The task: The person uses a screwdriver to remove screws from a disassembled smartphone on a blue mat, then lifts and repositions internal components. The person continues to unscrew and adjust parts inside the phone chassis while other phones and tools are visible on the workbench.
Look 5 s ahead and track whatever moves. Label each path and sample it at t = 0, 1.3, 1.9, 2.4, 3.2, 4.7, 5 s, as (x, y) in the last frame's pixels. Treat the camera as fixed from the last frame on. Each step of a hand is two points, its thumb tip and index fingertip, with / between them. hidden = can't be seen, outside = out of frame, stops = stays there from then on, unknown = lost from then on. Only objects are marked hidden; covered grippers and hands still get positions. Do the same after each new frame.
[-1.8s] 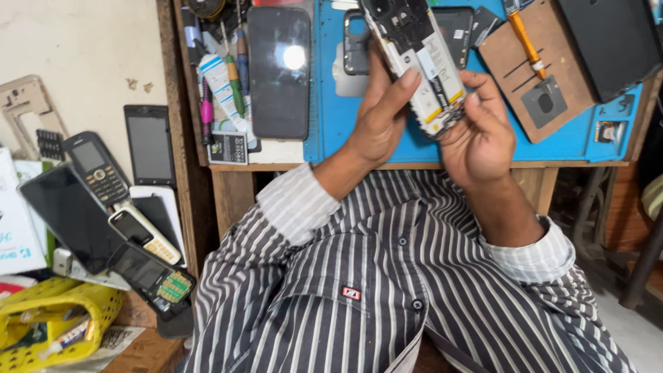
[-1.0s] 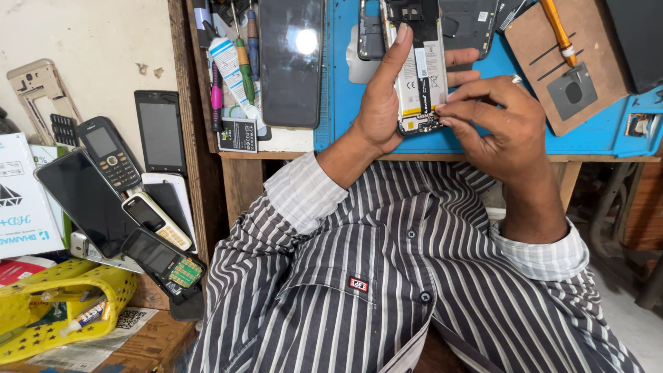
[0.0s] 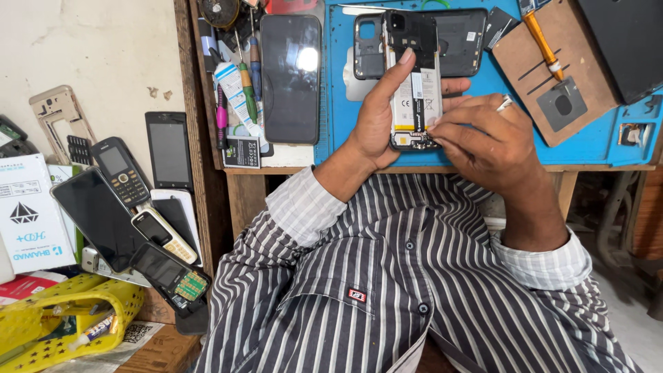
disassembled smartphone with exposed battery: (413, 81) (425, 79) (421, 80) (424, 78) (428, 78) (399, 64) (397, 63)
left hand: (401, 56)/(451, 58) (427, 114)/(463, 76) (420, 105)/(449, 93) (413, 103)/(455, 87) (415, 111)/(459, 80) (400, 77)/(437, 51) (357, 55)/(430, 45)
right hand: (435, 133)/(437, 130) (444, 134)/(447, 123) (442, 130)/(450, 119) (443, 126)/(453, 112) (442, 138)/(457, 120) (429, 146)/(437, 141) (476, 121)/(485, 115)

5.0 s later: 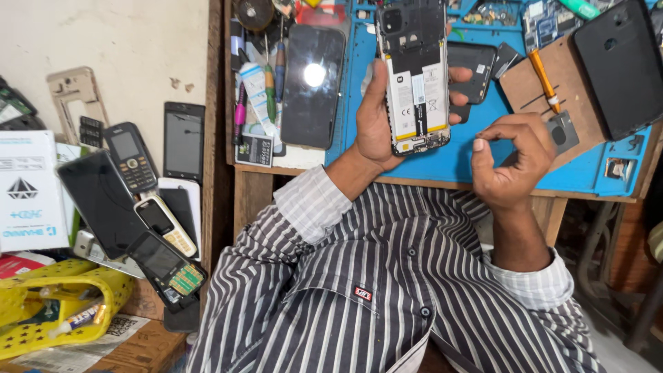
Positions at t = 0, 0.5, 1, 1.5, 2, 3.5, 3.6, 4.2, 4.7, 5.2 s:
disassembled smartphone with exposed battery: (414, 78) (413, 86) (434, 106) (477, 99) (453, 108) (435, 132) (434, 130) (434, 127) stops
orange screwdriver: (544, 79) (544, 79) (544, 79) (544, 79) (544, 79) (514, 86) (493, 90) (456, 132) (446, 142) (432, 143)
left hand: (379, 67)/(445, 64) (370, 62)/(444, 52) (412, 98)/(447, 71) (439, 85)/(440, 57) (435, 98)/(434, 51) (405, 159)/(409, 102) (404, 158)/(409, 103) (400, 157)/(404, 106) stops
right hand: (480, 137)/(488, 133) (481, 125)/(488, 99) (422, 168)/(458, 101) (551, 117)/(472, 114) (490, 156)/(464, 119) (518, 103)/(538, 74) (496, 104)/(518, 72) (434, 134)/(486, 117) (423, 146)/(460, 136) (409, 153)/(438, 139)

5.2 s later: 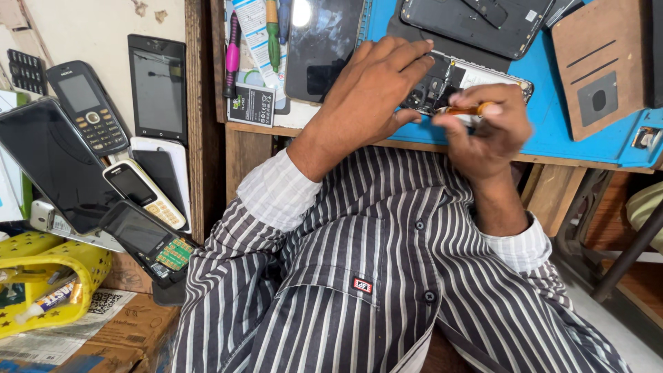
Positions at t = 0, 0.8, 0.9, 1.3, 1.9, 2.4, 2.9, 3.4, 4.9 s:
orange screwdriver: (466, 110) (465, 107) (470, 110) (465, 109) (462, 107) (464, 107) (496, 102) (477, 88) (472, 88)
left hand: (416, 123)/(430, 59) (413, 122)/(431, 59) (413, 122)/(430, 58) (413, 121)/(429, 58) (411, 121)/(429, 58) (412, 121)/(429, 57) (423, 129)/(432, 89) (415, 122)/(431, 63) (414, 118)/(432, 63)
right hand: (435, 121)/(482, 108) (448, 118)/(494, 103) (448, 118)/(495, 103) (442, 126)/(486, 106) (441, 127)/(485, 106) (445, 115)/(488, 96) (472, 103)/(533, 92) (454, 93)/(504, 75) (445, 100)/(492, 79)

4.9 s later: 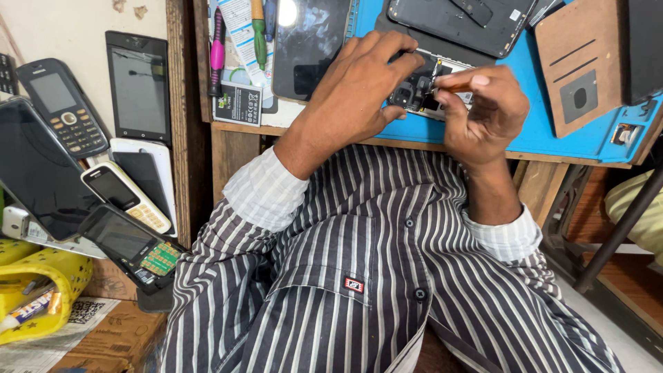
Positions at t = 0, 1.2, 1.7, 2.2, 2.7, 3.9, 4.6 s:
orange screwdriver: (458, 86) (489, 77) (452, 71) (434, 78) (433, 78) (461, 69) (417, 93)
left hand: (401, 116)/(418, 61) (431, 94)/(432, 75) (396, 116)/(407, 56) (391, 115)/(406, 58) (391, 116)/(406, 58) (391, 120)/(409, 62) (394, 116)/(410, 32)
right hand: (432, 98)/(477, 77) (466, 79)/(525, 66) (429, 80)/(475, 65) (411, 91)/(456, 71) (417, 92)/(458, 69) (443, 76)/(491, 60) (404, 102)/(436, 88)

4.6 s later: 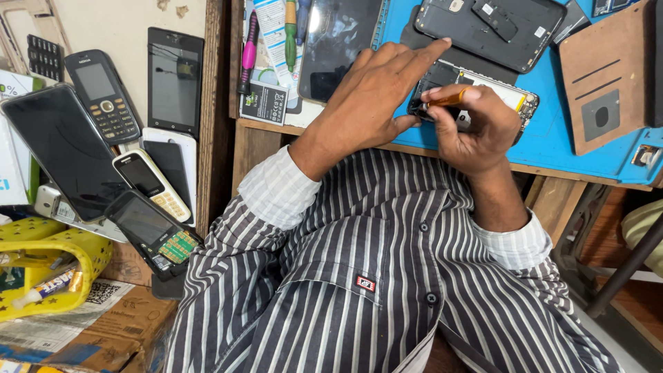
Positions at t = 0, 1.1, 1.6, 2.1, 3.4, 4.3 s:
disassembled smartphone with exposed battery: (473, 97) (485, 101) (490, 99) (491, 98) (485, 102) (468, 104)
orange screwdriver: (446, 98) (436, 106) (441, 109) (449, 100) (560, 69) (485, 55)
left hand: (419, 121)/(443, 39) (419, 122)/(442, 41) (421, 116)/(441, 46) (418, 116)/(443, 54) unknown
right hand: (432, 108)/(467, 94) (420, 121)/(455, 101) (427, 114)/(456, 99) (428, 110)/(468, 94) (526, 66)/(614, 63) (460, 63)/(514, 45)

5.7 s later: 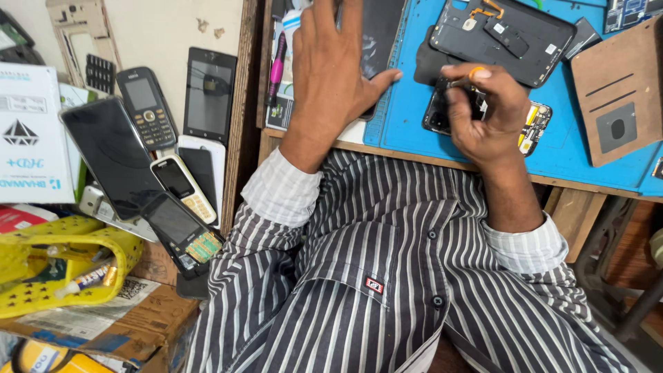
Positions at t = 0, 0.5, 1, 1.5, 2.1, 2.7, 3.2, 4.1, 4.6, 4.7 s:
disassembled smartphone with exposed battery: (485, 115) (485, 115) (485, 115) (485, 115) (486, 120) (497, 122) stops
orange screwdriver: (466, 79) (467, 78) (470, 78) (470, 79) (463, 86) (466, 90) (471, 86) stops
left hand: (398, 70)/outside (395, 48)/outside (393, 46)/outside (419, 98)/(404, 33) (441, 139)/(436, 83) (408, 80)/outside (395, 138)/(362, 80) (361, 137)/(345, 77) (393, 161)/(378, 121) (421, 185)/(410, 152)
right hand: (455, 88)/(482, 75) (446, 86)/(477, 77) (447, 86)/(480, 75) (447, 96)/(486, 78) (442, 102)/(481, 86) (444, 93)/(482, 84) (453, 92)/(489, 78) (457, 93)/(492, 79) (453, 94)/(492, 83) (455, 94)/(492, 85)

